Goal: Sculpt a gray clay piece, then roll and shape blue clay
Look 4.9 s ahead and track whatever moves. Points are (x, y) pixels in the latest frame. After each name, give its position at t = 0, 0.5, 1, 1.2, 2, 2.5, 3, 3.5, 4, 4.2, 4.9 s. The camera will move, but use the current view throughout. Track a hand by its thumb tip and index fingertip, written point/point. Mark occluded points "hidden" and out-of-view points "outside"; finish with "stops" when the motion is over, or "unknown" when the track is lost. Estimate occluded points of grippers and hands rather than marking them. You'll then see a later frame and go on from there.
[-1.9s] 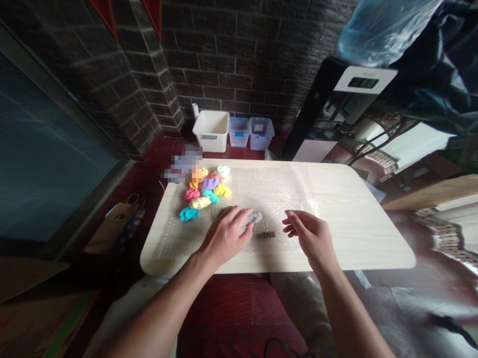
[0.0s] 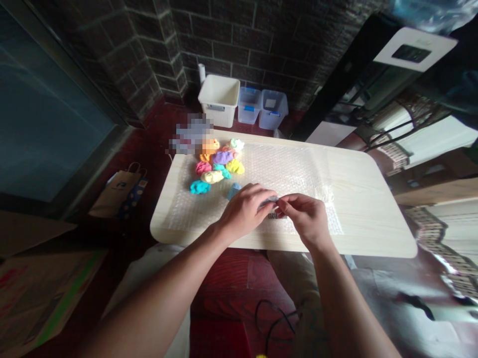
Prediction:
gray clay piece: (270, 201) (261, 196) (254, 192) (256, 191) (261, 196) (269, 193) (279, 193) (269, 188) (284, 193) (283, 195) (280, 187)
left hand: (271, 203)/(279, 198) (261, 200)/(268, 196) (257, 194)/(263, 190) (259, 194)/(264, 191) (267, 199)/(271, 193) (270, 200)/(269, 188) (278, 199)/(274, 197) (268, 186)/(268, 191) (282, 195)/(282, 196) (290, 194)/(285, 195) (267, 178)/(269, 173)
right hand: (277, 201)/(278, 204) (264, 197)/(266, 200) (260, 193)/(261, 194) (262, 192)/(263, 195) (271, 201)/(269, 192) (281, 197)/(282, 189) (283, 197)/(285, 193) (272, 199)/(274, 188) (283, 199)/(284, 191) (294, 193)/(288, 197) (277, 192)/(280, 186)

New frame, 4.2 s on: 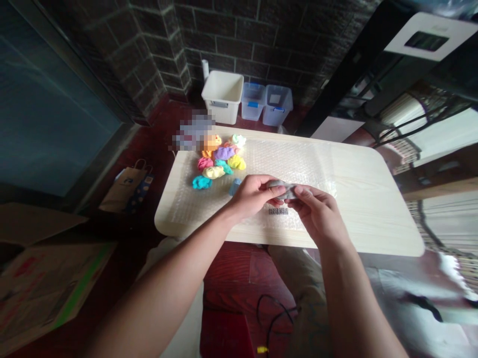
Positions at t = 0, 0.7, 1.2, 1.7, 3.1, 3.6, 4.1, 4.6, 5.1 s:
gray clay piece: (283, 190) (281, 182) (260, 181) (259, 184) (269, 203) (267, 205) (270, 194) (275, 188) (277, 198)
left hand: (290, 189)/(286, 190) (268, 173)/(270, 168) (255, 162)/(263, 179) (255, 168)/(249, 187) (276, 187)/(264, 198) (277, 183)/(273, 193) (283, 193)/(271, 198) (285, 195)/(273, 190) (279, 197)/(267, 207)
right hand: (294, 187)/(289, 192) (277, 187)/(280, 181) (251, 186)/(264, 178) (246, 188)/(254, 179) (273, 177)/(276, 202) (275, 180)/(270, 204) (282, 175)/(281, 202) (285, 174)/(284, 202) (278, 179)/(283, 197)

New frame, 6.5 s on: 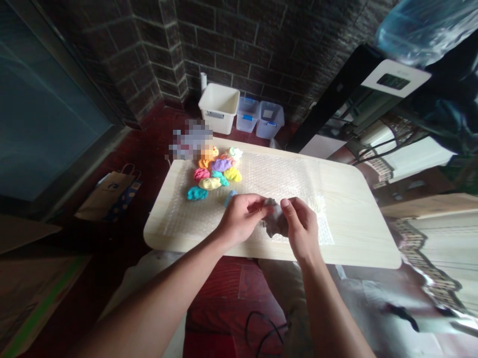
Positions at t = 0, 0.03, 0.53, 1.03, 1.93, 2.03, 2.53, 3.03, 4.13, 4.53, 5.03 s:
gray clay piece: (276, 218) (276, 219) (280, 224) (275, 236) (273, 229) (274, 228) (273, 219) (274, 214) (274, 209) (280, 205) (280, 214)
left hand: (281, 209)/(274, 210) (282, 211)/(275, 213) (283, 219)/(275, 222) (284, 213)/(275, 225) (278, 204)/(270, 221) (277, 202)/(268, 220) (271, 200)/(269, 211) (273, 200)/(269, 214) (273, 195)/(269, 212) (272, 198)/(267, 214) (277, 200)/(268, 215)
right hand: (280, 200)/(283, 215) (279, 201)/(283, 218) (288, 198)/(289, 221) (288, 199)/(288, 226) (284, 202)/(279, 225) (288, 201)/(282, 225) (280, 202)/(276, 212) (279, 200)/(271, 211) (274, 205)/(267, 224) (264, 212)/(270, 226) (285, 203)/(278, 219)

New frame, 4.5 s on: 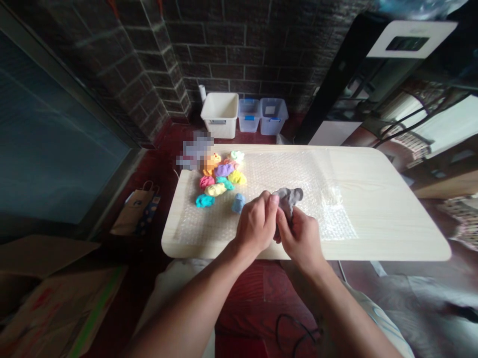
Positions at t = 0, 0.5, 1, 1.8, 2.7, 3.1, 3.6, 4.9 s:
gray clay piece: (285, 202) (286, 212) (292, 217) (289, 233) (284, 230) (280, 226) (287, 231) (288, 227)
left hand: (275, 196)/(273, 213) (280, 197)/(274, 214) (292, 206)/(278, 222) (293, 222)/(275, 235) (283, 208)/(271, 227) (278, 203)/(269, 222) (285, 211)/(269, 227) (288, 211)/(282, 220)
right hand: (269, 211)/(279, 225) (288, 200)/(285, 217) (302, 193)/(299, 215) (291, 211)/(287, 207) (287, 210)/(292, 230) (291, 211)/(295, 231) (293, 208)/(296, 227) (288, 208)/(297, 225)

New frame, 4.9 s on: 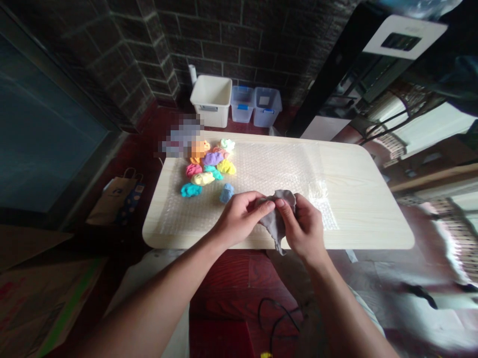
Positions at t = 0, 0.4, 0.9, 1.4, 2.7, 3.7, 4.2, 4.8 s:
left hand: (277, 202)/(270, 212) (277, 208)/(268, 219) (276, 206)/(273, 210) (275, 200)/(274, 201) (269, 197)/(265, 201) (282, 213)/(270, 217) (273, 204)/(269, 214) (264, 192)/(256, 210)
right hand: (277, 200)/(284, 217) (272, 202)/(278, 213) (272, 203)/(276, 209) (272, 204)/(272, 206) (274, 201)/(274, 199) (278, 199)/(276, 199) (275, 205)/(276, 212) (272, 208)/(273, 214)

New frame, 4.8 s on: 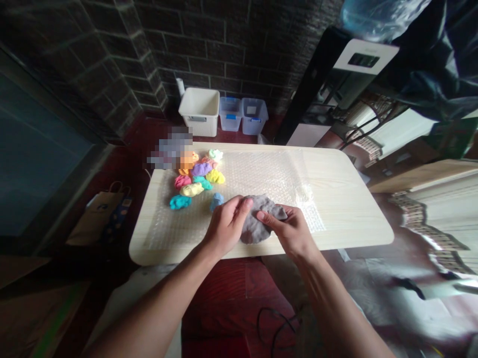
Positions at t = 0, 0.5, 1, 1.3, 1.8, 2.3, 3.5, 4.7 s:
gray clay piece: (258, 219) (257, 218) (255, 227) (252, 226) (257, 230) (255, 214) (252, 218) (253, 198)
left hand: (251, 201)/(245, 218) (247, 194)/(246, 211) (256, 200)/(249, 215) (253, 198)/(246, 216) (260, 206)/(254, 218) (257, 203)/(255, 210) (263, 211)/(252, 210) (257, 203)/(251, 206)
right hand: (259, 215)/(261, 221) (259, 208)/(262, 222) (256, 208)/(270, 225) (252, 210)/(268, 226) (259, 206)/(262, 217) (278, 198)/(271, 203) (264, 206)/(261, 216) (249, 217)/(252, 223)

